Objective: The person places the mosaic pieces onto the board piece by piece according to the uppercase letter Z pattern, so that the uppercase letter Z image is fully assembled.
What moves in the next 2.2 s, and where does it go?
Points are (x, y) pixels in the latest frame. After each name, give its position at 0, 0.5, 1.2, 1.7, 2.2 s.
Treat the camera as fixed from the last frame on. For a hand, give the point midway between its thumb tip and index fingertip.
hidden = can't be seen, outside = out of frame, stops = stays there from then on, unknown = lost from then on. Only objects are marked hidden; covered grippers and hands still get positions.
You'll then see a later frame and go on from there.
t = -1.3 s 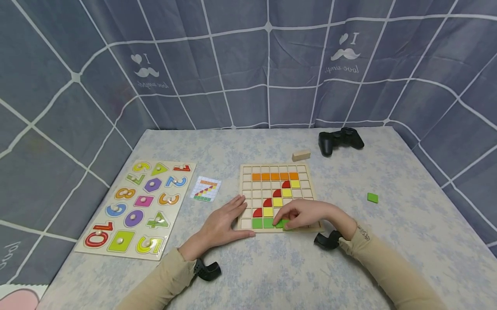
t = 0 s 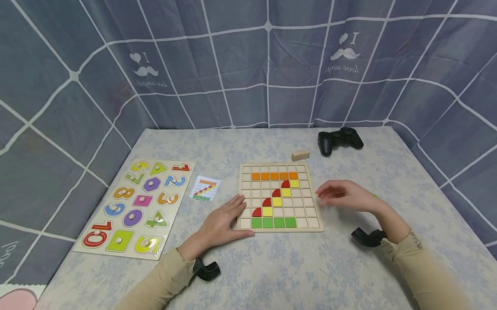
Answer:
green square mosaic tile: (372, 198) (372, 198) (372, 196) (371, 197) (317, 212)
right hand: (318, 199) (358, 185) (367, 192) (367, 197) (322, 208)

